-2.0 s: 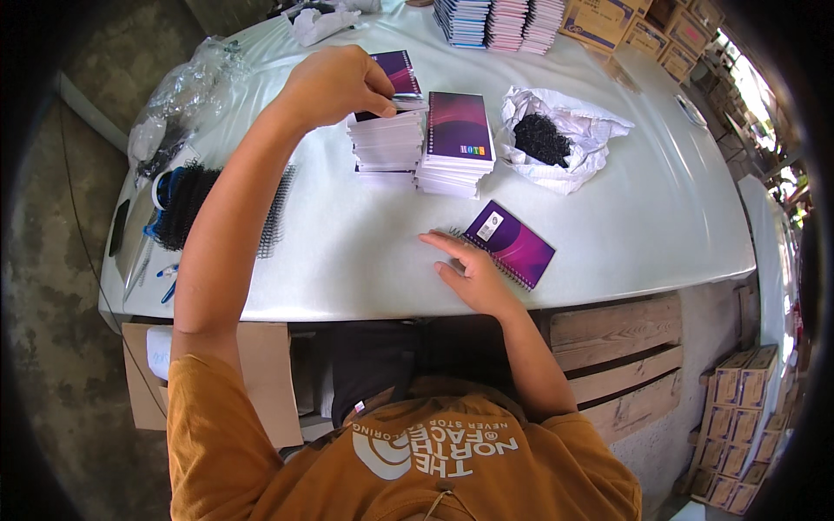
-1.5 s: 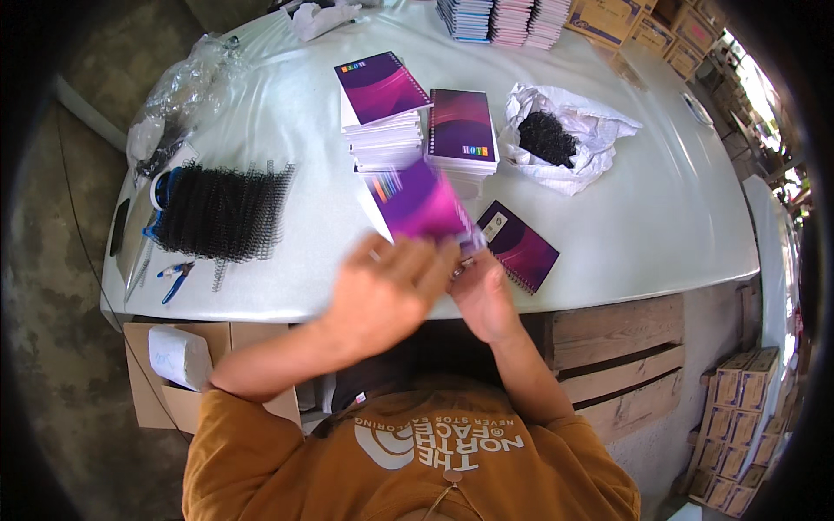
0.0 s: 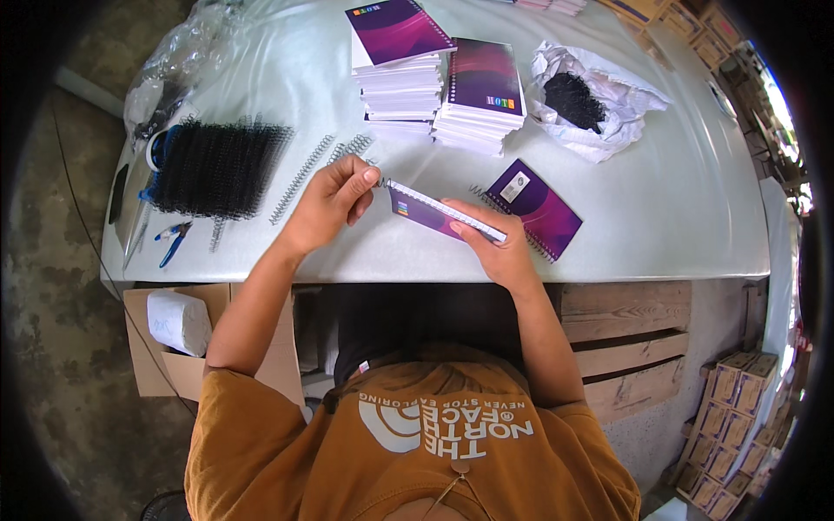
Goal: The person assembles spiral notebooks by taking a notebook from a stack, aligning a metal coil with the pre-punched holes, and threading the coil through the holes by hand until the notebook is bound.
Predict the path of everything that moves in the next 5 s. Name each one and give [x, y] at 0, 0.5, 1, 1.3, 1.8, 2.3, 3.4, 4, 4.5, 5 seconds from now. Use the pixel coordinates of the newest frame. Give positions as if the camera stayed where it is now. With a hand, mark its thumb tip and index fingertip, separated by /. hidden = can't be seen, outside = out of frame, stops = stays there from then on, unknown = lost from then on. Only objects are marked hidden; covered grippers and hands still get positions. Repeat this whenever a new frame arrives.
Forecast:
purple notebook: [443, 215] [428, 221] [412, 221] [408, 233] [400, 257] [398, 262] [395, 241] [418, 236] [418, 236] [519, 189]
black spiral coil: [378, 182] [336, 187] [354, 191] [349, 200] [327, 221] [344, 234] [360, 222] hidden hidden [558, 188]
left hand: [374, 171]/[373, 189] [367, 212]/[374, 198] [361, 203]/[366, 181] [381, 215]/[351, 144] [387, 314]/[333, 233] [408, 338]/[378, 265] [434, 264]/[442, 234] [424, 249]/[433, 229] [419, 248]/[434, 231] [494, 201]/[447, 146]
right hand: [457, 227]/[448, 201] [442, 233]/[430, 210] [429, 233]/[417, 208] [424, 245]/[411, 218] [414, 265]/[399, 243] [412, 262]/[391, 239] [408, 255]/[399, 242] [402, 240]/[400, 229] [405, 242]/[404, 237] [537, 234]/[539, 199]

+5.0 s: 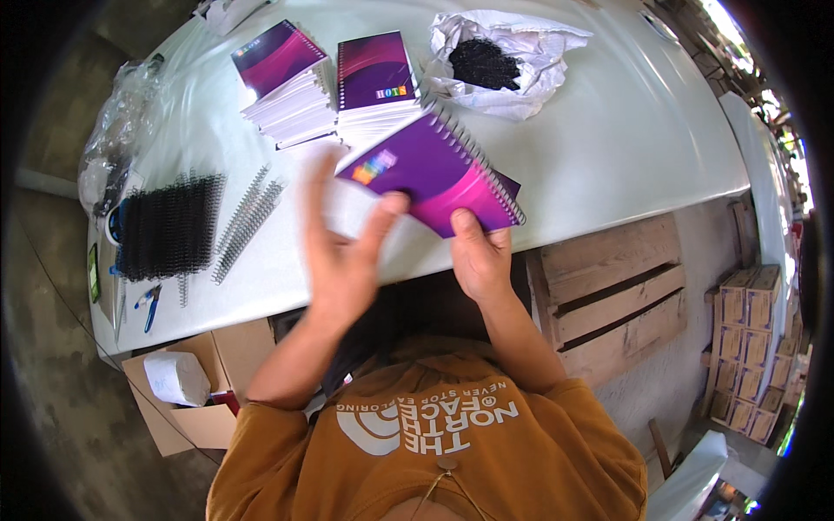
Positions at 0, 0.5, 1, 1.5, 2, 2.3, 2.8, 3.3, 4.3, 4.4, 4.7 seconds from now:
purple notebook: [430, 173] [462, 171] stops
purple notebook: [279, 57] [279, 57] [272, 56] [286, 62] [405, 200] [372, 228] [377, 226] [378, 218] [372, 224] [372, 228] [366, 241]
black spiral coil: hidden hidden hidden hidden hidden hidden [219, 203] [312, 210] [282, 211] [283, 222] [290, 222]
left hand: [397, 196]/[343, 155] [452, 223]/[459, 190] [270, 86]/[262, 74] [265, 92]/[274, 64] [390, 253]/[397, 231] [328, 231]/[306, 189] [225, 194]/[216, 187] [310, 209]/[312, 224] [302, 203]/[301, 218] [311, 214]/[306, 204] [324, 228]/[287, 171]
right hand: [456, 215]/[453, 177] [481, 220]/[513, 190] [465, 217]/[479, 178] [418, 217]/[415, 188] [426, 223]/[412, 192] [394, 247]/[383, 222] [392, 227]/[378, 205] [391, 223]/[377, 198] [388, 232]/[369, 210] [387, 236]/[368, 214] [378, 248]/[361, 227]

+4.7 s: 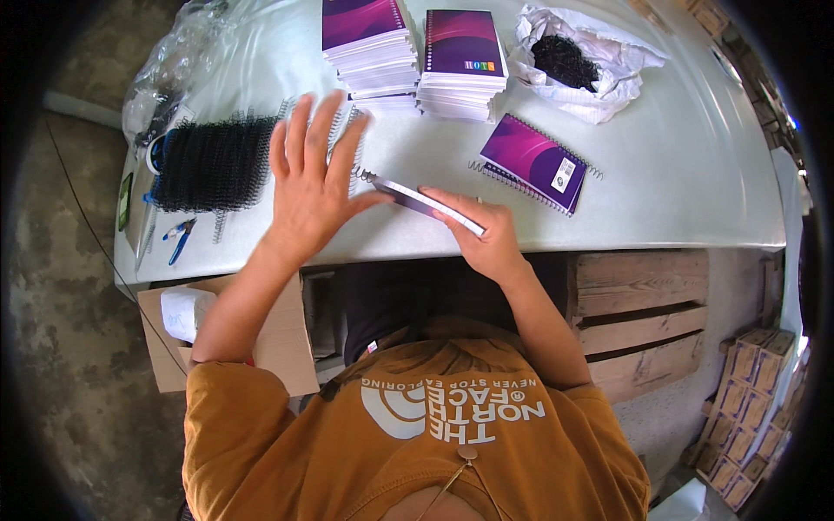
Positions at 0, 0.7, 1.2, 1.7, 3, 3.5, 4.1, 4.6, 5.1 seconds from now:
purple notebook: [427, 207] [416, 234] [395, 253] [382, 199] [427, 217] [533, 159] [543, 167] stops
black spiral coil: [354, 172] [333, 193] [355, 219] [350, 201] [436, 215] [522, 184] [530, 192] stops
left hand: [387, 185]/[363, 120] [414, 298]/[369, 217] [410, 241]/[368, 194] [428, 286]/[415, 218] [441, 232]/[449, 210] [496, 177]/[492, 128] [465, 100]/[459, 64] [370, 42]/[371, 11] [361, 40]/[367, 22]
right hand: [438, 216]/[426, 191] [419, 245]/[397, 221] [395, 248]/[384, 209] [390, 238]/[402, 172] [430, 225]/[452, 161] [555, 210]/[576, 185] [568, 216]/[603, 194] [467, 209]/[471, 172] [457, 206]/[455, 178]

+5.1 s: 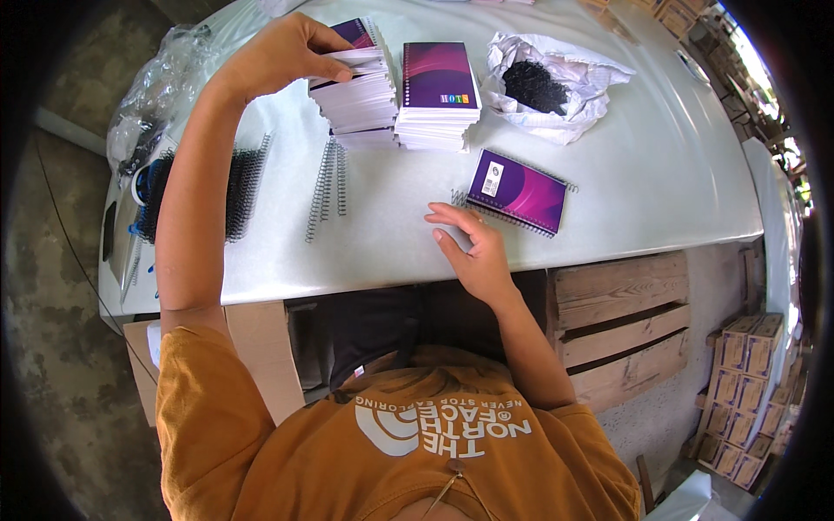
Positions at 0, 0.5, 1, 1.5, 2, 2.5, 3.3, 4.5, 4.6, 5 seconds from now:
purple notebook: [344, 46] [327, 98] [437, 232] [431, 223] [435, 216] [431, 219] [400, 262] [388, 278] [360, 240] [397, 250]
black spiral coil: hidden hidden hidden [271, 175] [371, 191] [343, 205] [320, 222] [347, 252] [331, 236] [342, 231]
left hand: [343, 75]/[349, 56] [341, 91]/[355, 70] [389, 236]/[398, 195] [275, 175]/[262, 173] [368, 197]/[369, 207] [365, 171]/[357, 213] [387, 272]/[335, 189] [396, 289]/[326, 201] [420, 325]/[402, 254] [416, 264]/[418, 240]
right hand: [437, 234]/[434, 207] [460, 224]/[460, 187] [447, 237]/[439, 216] [445, 232]/[434, 206] [448, 225]/[442, 200] [446, 230]/[436, 207] [413, 269]/[398, 250] [378, 279]/[377, 218] [377, 272]/[392, 201] [389, 258]/[417, 181]

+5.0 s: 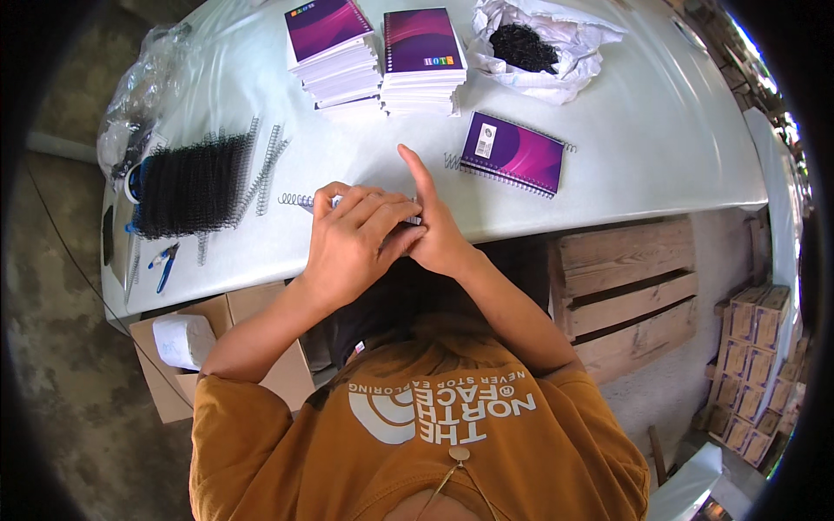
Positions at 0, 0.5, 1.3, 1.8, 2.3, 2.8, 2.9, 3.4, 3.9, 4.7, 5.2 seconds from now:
purple notebook: [391, 219] [420, 212] [508, 147] stops
purple notebook: [326, 27] [326, 27] [326, 27] [326, 27] [325, 22] [326, 22] [328, 20] [282, 3] [422, 199] [431, 184] [431, 184]
black spiral coil: [332, 203] [362, 205] [513, 119] [530, 124] stops
black spiral coil: hidden hidden hidden hidden hidden hidden hidden hidden hidden [363, 172] [335, 185]
left hand: [411, 231]/[410, 205] [422, 218]/[431, 204] [495, 184]/[494, 146] [476, 161]/[471, 140] [315, 60]/[307, 42] [312, 53]/[313, 36] [313, 51]/[313, 36] [297, 50]/[291, 28] [382, 205]/[384, 172] [361, 169]/[357, 182] [361, 150]/[352, 190]
right hand: [384, 228]/[406, 147] [414, 220]/[431, 144] [531, 192]/[557, 166] [527, 191]/[553, 182] [505, 194]/[514, 181] [455, 203]/[453, 190] [455, 202]/[454, 189] [458, 197]/[454, 168] [434, 205]/[425, 181] [446, 193]/[436, 167] [446, 194]/[437, 170]

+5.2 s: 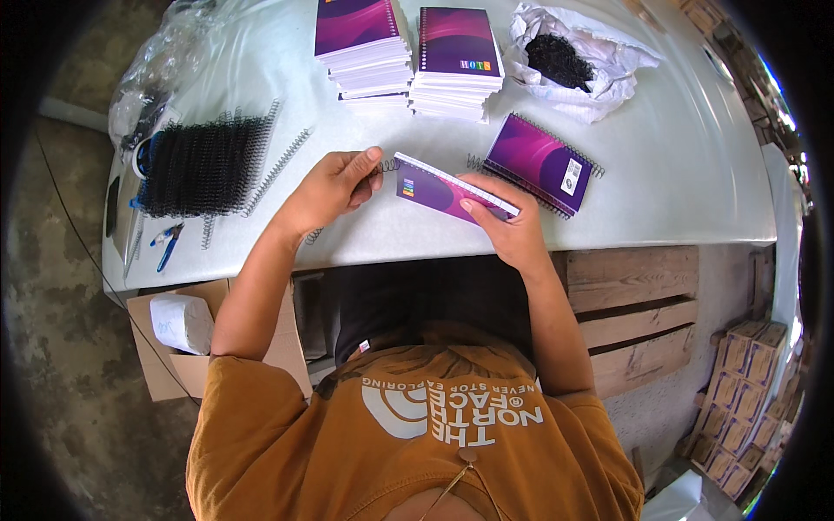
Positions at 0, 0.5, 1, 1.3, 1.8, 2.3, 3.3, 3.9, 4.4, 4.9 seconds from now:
purple notebook: [452, 191] [449, 201] [432, 221] [429, 222] [411, 259] [396, 241] [438, 222] [545, 157] stops
black spiral coil: [352, 182] [364, 173] [374, 192] [330, 182] [362, 225] [352, 213] [400, 196] [543, 175] [522, 185] [522, 185]
left hand: [383, 148]/[369, 189] [383, 193]/[391, 157] [370, 202]/[370, 176] [409, 280]/[394, 200] [407, 277]/[335, 178] [421, 290]/[377, 214] [446, 235]/[460, 219] [494, 160]/[510, 139] [359, 43]/[357, 27] [359, 40]/[364, 16]
right hand: [467, 204]/[460, 178] [457, 212]/[449, 186] [442, 227]/[431, 203] [438, 234]/[426, 207] [422, 250]/[402, 227] [404, 245]/[408, 185] [429, 227]/[458, 150] [568, 197]/[576, 178] [499, 198]/[504, 163] [447, 219]/[442, 187]

